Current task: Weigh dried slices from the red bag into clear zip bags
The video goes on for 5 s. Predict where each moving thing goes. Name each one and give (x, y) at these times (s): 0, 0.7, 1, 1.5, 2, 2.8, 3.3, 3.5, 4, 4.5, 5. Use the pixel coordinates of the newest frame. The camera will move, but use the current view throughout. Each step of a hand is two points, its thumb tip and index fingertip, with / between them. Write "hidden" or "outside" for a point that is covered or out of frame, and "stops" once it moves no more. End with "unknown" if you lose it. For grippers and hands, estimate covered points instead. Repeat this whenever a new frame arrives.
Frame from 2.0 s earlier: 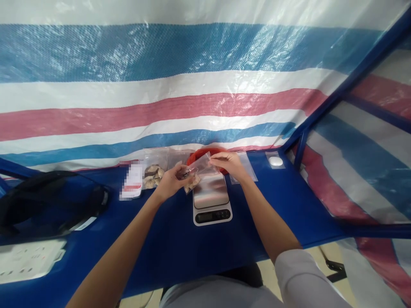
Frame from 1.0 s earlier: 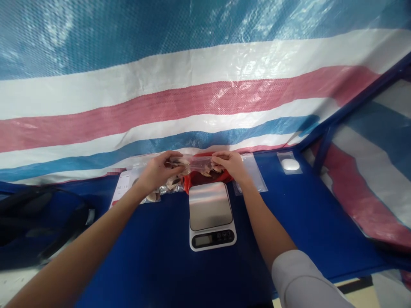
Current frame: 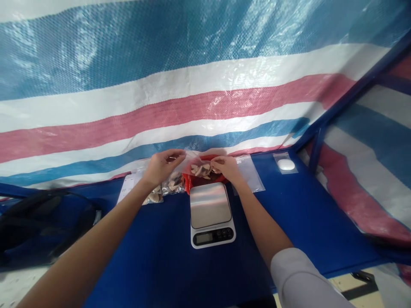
clear zip bag: (196, 163) (195, 158) (192, 159) (188, 160) (195, 177) (198, 209) (207, 198) (217, 198) (251, 179) (248, 172) (248, 174)
left hand: (187, 156)/(185, 154) (184, 154)/(185, 154) (179, 153)/(180, 154) (176, 157)/(177, 156) (180, 172)/(183, 171) (196, 198)/(194, 187) (205, 194)/(205, 190) (217, 191)/(216, 187) (239, 187)/(240, 182) (252, 196)/(252, 191) (254, 197)/(251, 191)
right hand: (210, 162)/(210, 165) (211, 160)/(211, 162) (208, 163)/(207, 166) (205, 163)/(205, 164) (212, 170)/(212, 165) (210, 200)/(213, 192) (227, 191)/(228, 179) (234, 186)/(233, 175) (258, 162)/(258, 159) (248, 158)/(249, 157) (248, 161)/(244, 156)

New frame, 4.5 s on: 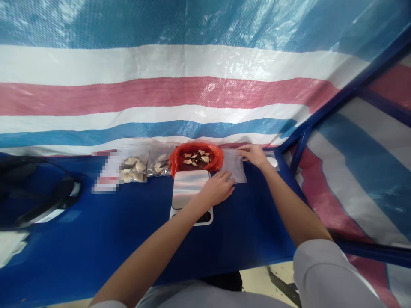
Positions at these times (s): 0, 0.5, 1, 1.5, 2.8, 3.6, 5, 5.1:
left hand: (233, 187)/(233, 183) (234, 188)/(233, 183) (232, 188)/(232, 180) (232, 188)/(231, 180) (170, 197)/(172, 183) (160, 195)/(165, 183) (138, 171)/(147, 162) (137, 171)/(145, 161)
right hand: (235, 152)/(236, 151) (234, 154)/(231, 150) (227, 165)/(222, 160) (230, 161)/(225, 156) (216, 192)/(215, 181) (217, 190)/(213, 181) stops

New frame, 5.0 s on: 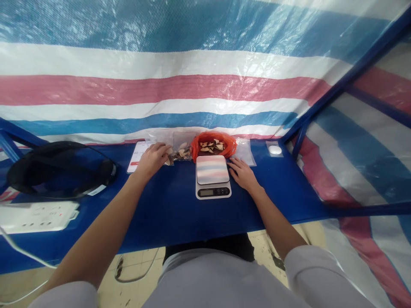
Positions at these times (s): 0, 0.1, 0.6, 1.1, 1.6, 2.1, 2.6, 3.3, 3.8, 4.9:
clear zip bag: (161, 148) (160, 144) (172, 142) (204, 162) stops
left hand: (166, 153)/(172, 147) (166, 152)/(170, 145) (180, 154)/(181, 145) (202, 176)/(201, 164) (195, 168)/(193, 158) (195, 161)/(195, 156) (210, 155)/(207, 156) (211, 152)/(207, 156) (209, 151)/(205, 156) (207, 154)/(204, 158)
right hand: (230, 169)/(226, 163) (231, 168)/(226, 163) (227, 164)/(221, 159) (213, 154)/(208, 143) (211, 152)/(210, 150) (206, 151)/(207, 150) (211, 145)/(209, 148) (209, 154)/(209, 154) (207, 156)/(207, 158) (208, 156)/(208, 158)

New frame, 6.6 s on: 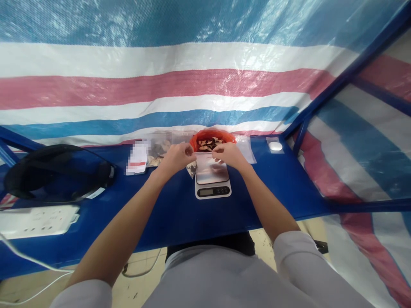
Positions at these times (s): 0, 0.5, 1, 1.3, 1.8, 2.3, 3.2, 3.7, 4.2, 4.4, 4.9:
clear zip bag: (202, 164) (203, 161) (201, 160) (200, 163) (200, 149) (201, 142) (199, 131) stops
left hand: (193, 157)/(192, 156) (209, 168)/(201, 144) (206, 162)/(200, 143) (203, 162)/(197, 142) (201, 158)/(198, 149) (196, 148)/(190, 143) (194, 129)/(190, 124) (193, 119)/(192, 124) (195, 125)/(191, 123) (192, 127)/(188, 129) (193, 122)/(191, 125)

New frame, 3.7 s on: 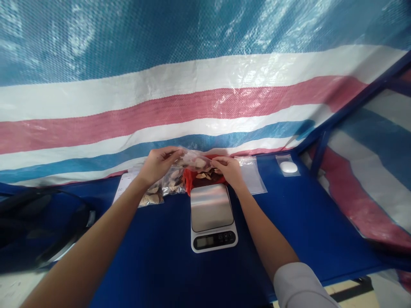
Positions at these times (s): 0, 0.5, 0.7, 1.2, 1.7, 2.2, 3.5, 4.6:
clear zip bag: (195, 161) (197, 161) (196, 162) (196, 162) (195, 163) (194, 165) (194, 178) (200, 173)
left hand: (184, 151)/(185, 154) (187, 158)/(184, 152) (184, 159)/(182, 159) (184, 154)/(184, 155) (180, 158)/(178, 160) (179, 157)/(179, 158) (182, 170)/(183, 167) (184, 172)/(184, 171)
right hand: (212, 161)/(211, 162) (212, 162)/(212, 163) (213, 161)/(212, 162) (211, 163)/(210, 165) (213, 162)/(212, 166) (205, 167)/(207, 169) (212, 167)/(211, 166) (218, 164)/(217, 165)

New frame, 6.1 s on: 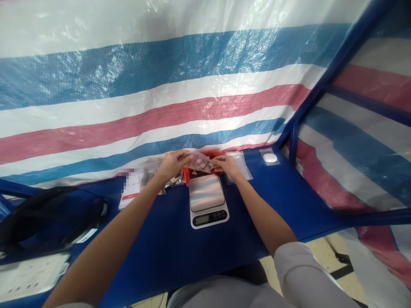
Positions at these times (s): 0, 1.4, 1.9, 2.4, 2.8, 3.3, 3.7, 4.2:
clear zip bag: (198, 160) (197, 182) (193, 188) (200, 184) (208, 184) (228, 174) (238, 167) (240, 165)
left hand: (194, 156)/(191, 160) (183, 183)/(183, 184) (198, 181)/(196, 179) (197, 178)/(198, 178) (206, 178)/(206, 178) (227, 165)/(225, 168) (229, 165)/(228, 161) (244, 181)/(241, 179)
right hand: (211, 161)/(211, 162) (211, 180)/(212, 175) (205, 183)/(205, 180) (212, 178)/(213, 171) (221, 169)/(220, 169) (235, 163)/(233, 164) (244, 153)/(243, 154) (240, 151)/(240, 151)

